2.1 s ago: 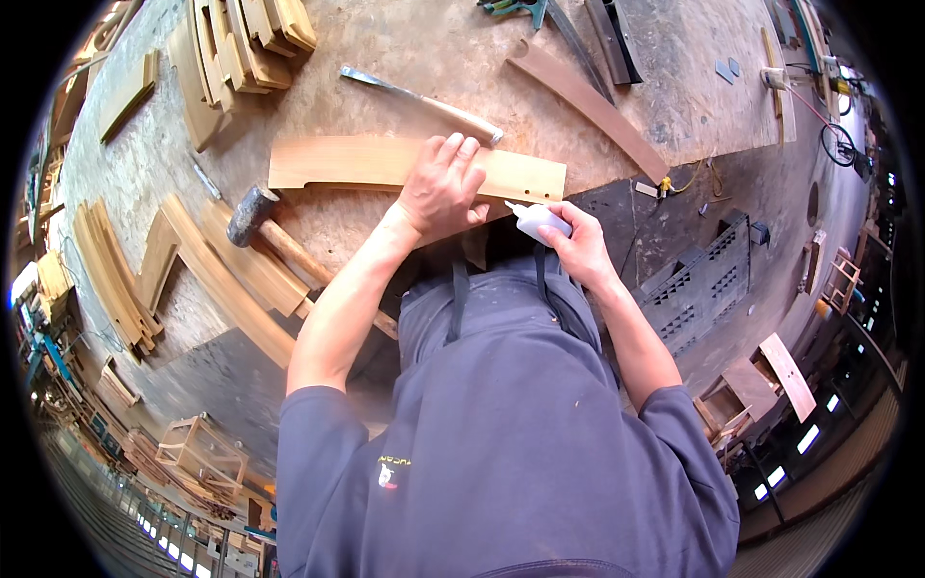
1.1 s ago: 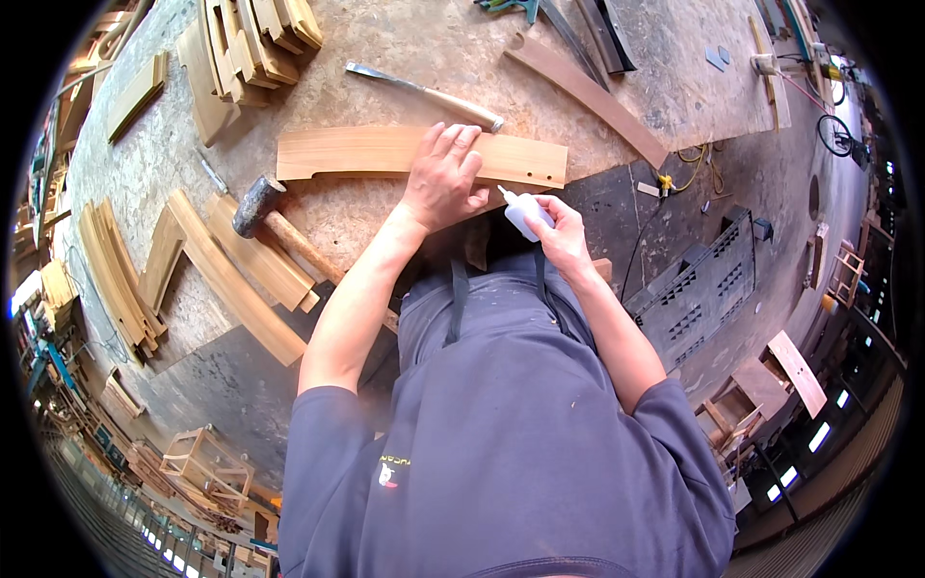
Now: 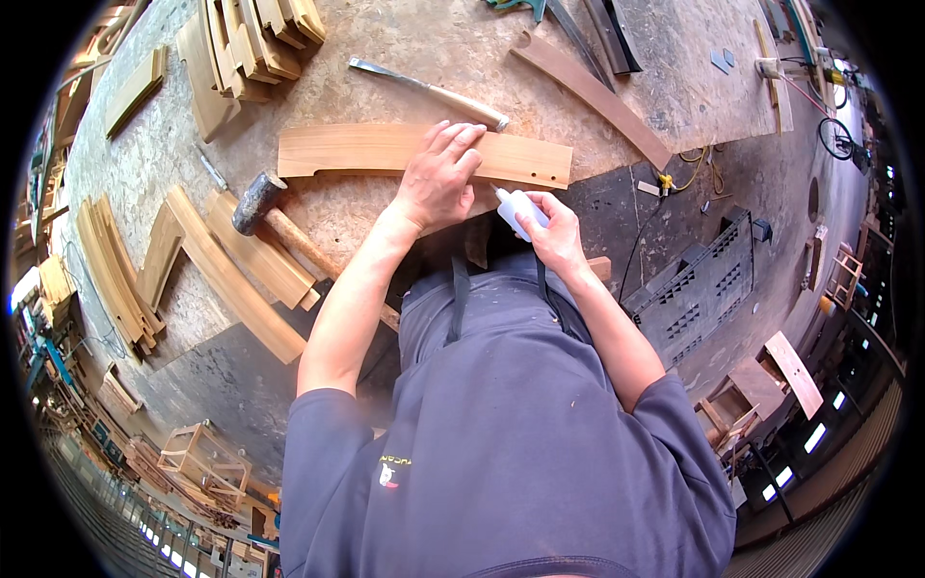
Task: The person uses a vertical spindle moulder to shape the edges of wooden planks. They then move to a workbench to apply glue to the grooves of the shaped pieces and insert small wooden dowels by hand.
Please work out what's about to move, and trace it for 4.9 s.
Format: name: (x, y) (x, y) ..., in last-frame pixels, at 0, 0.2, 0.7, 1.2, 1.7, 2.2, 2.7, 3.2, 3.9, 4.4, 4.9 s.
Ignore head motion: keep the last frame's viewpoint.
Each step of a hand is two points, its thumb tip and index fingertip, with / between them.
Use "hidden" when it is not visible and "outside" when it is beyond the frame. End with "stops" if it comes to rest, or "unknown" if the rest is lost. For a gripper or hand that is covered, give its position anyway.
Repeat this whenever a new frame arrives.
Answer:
small white glue bottle: (520, 212) (521, 212) (520, 212) (527, 214) (538, 216) (569, 190) (482, 10) (460, 9) stops
left hand: (464, 183)/(474, 162) (464, 183)/(474, 162) (464, 183)/(475, 162) (467, 184)/(473, 165) (490, 189)/(492, 136) (490, 187)/(486, 135) (491, 189)/(488, 136) (491, 193)/(490, 138) (494, 185)/(487, 131) (490, 188)/(486, 135) (482, 190)/(478, 139)
right hand: (518, 215)/(521, 198) (517, 214)/(520, 198) (517, 214)/(520, 197) (523, 215)/(526, 198) (538, 216)/(536, 201) (568, 200)/(568, 176) (478, 20)/(486, 10) (459, 22)/outside (506, 189)/(520, 139) (504, 190)/(518, 143) (500, 189)/(515, 144)

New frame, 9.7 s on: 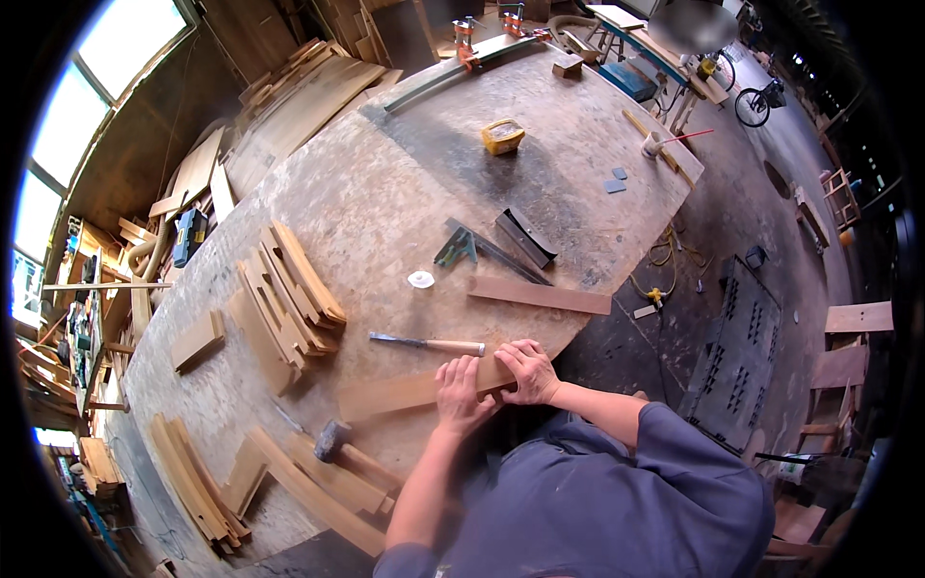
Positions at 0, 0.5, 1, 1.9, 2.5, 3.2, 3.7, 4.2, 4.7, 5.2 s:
curved light wooden plank with notched end: (435, 387) (439, 382) (438, 382) (429, 396) (392, 524) outside outside outside hidden hidden
left hand: (489, 393)/(475, 359) (492, 389)/(473, 354) (486, 389)/(472, 357) (442, 448)/(449, 445) (433, 534)/(416, 518) outside outside unknown
right hand: (505, 388)/(499, 354) (502, 387)/(496, 350) (503, 386)/(495, 350) (518, 398)/(502, 387) (473, 507)/(465, 517) outside outside outside unknown

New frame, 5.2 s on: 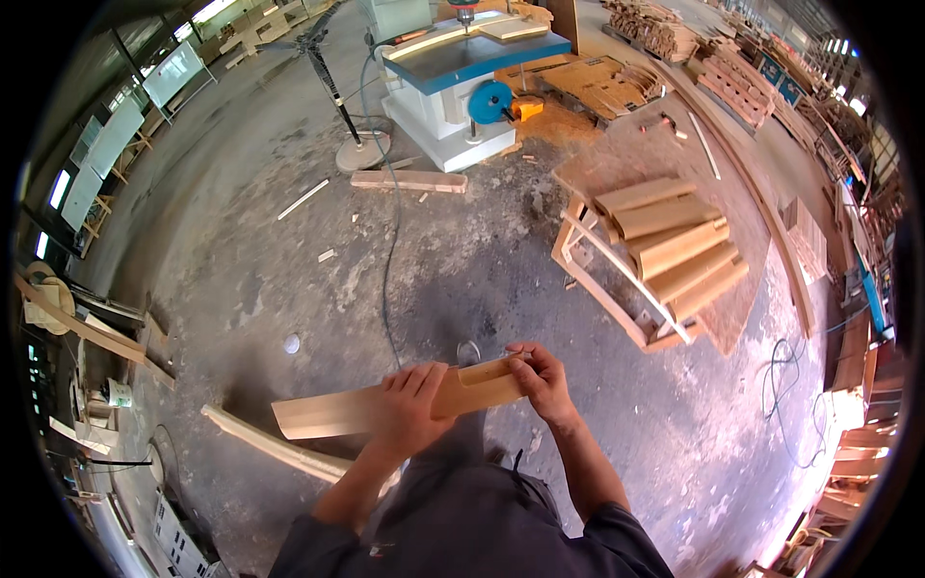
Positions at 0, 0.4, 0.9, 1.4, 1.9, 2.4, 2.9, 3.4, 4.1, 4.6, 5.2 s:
curved light wooden plank with notched end: (405, 403) (422, 234) (441, 99) (498, 65) (470, 67) (462, 64) (439, 80) (451, 82) (438, 61) (435, 59) (432, 57)
left hand: (454, 412)/(444, 366) (463, 243)/(453, 197) (461, 102)/(441, 73) (404, 45)/(407, 35) (409, 48)/(413, 39) (407, 40)/(404, 40) (420, 50)/(415, 42) (435, 60)/(435, 48) (434, 71)/(432, 62) (411, 71)/(408, 66) (404, 73)/(405, 68)
right hand: (515, 362)/(510, 350) (509, 193)/(505, 190) (458, 95)/(449, 103) (523, 47)/(515, 59) (503, 51)/(500, 66) (491, 46)/(491, 61) (482, 62)/(477, 70) (482, 62)/(478, 72) (474, 63)/(476, 52) (465, 60)/(478, 47) (463, 55)/(475, 44)

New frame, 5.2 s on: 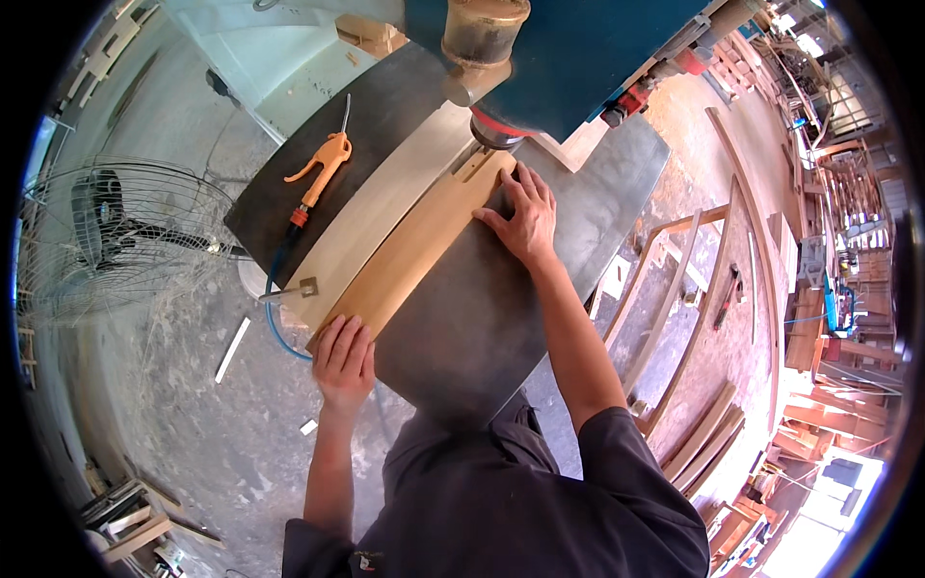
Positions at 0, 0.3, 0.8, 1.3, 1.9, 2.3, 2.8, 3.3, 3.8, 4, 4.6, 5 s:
curved light wooden plank with notched end: (412, 249) (416, 241) (427, 228) (429, 217) (430, 207) (426, 212) (431, 211) (432, 215) (432, 220) (431, 221) (429, 218) (437, 221)
left hand: (369, 342)/(366, 329) (375, 334)/(373, 322) (394, 313)/(390, 297) (386, 307)/(363, 291) (386, 302)/(344, 300) (386, 302)/(343, 302) (388, 304)/(345, 304) stops
right hand: (480, 211)/(506, 169) (483, 203)/(507, 163) (509, 180)/(521, 148) (515, 153)/(510, 130) (515, 150)/(505, 126) (514, 151)/(504, 125) (517, 152)/(507, 126) (519, 153)/(509, 129) stops

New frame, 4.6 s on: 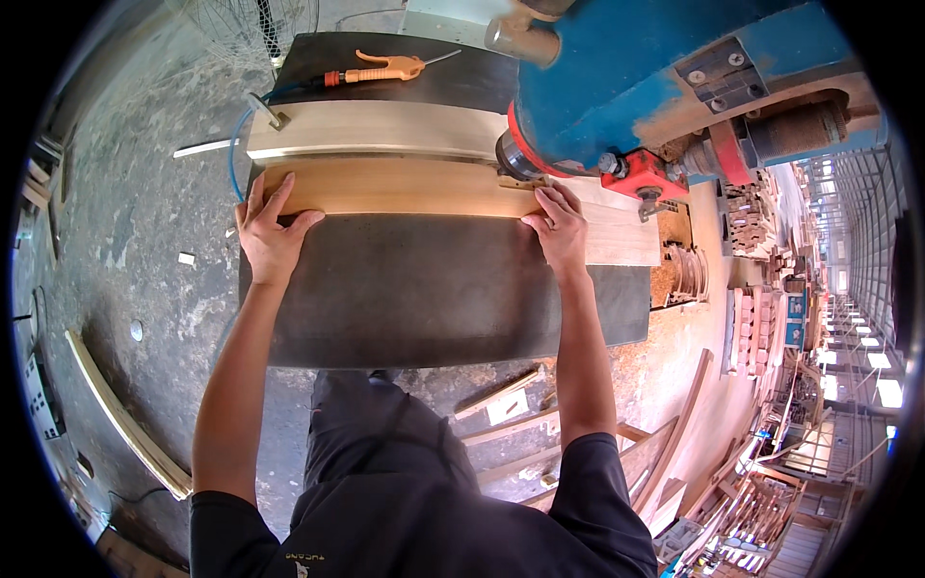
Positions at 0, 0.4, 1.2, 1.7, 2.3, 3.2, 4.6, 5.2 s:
curved light wooden plank with notched end: (410, 186) (410, 188) (411, 190) (411, 199) (409, 271) (387, 298) stops
small wood splinter: hidden hidden hidden (480, 170) (480, 170) (480, 170) (384, 198) (390, 212)
right hand: (527, 219)/(539, 191) (528, 219)/(537, 190) (527, 220)/(538, 193) (526, 228)/(538, 201) (529, 294)/(545, 273) (512, 321)/(520, 310) stops

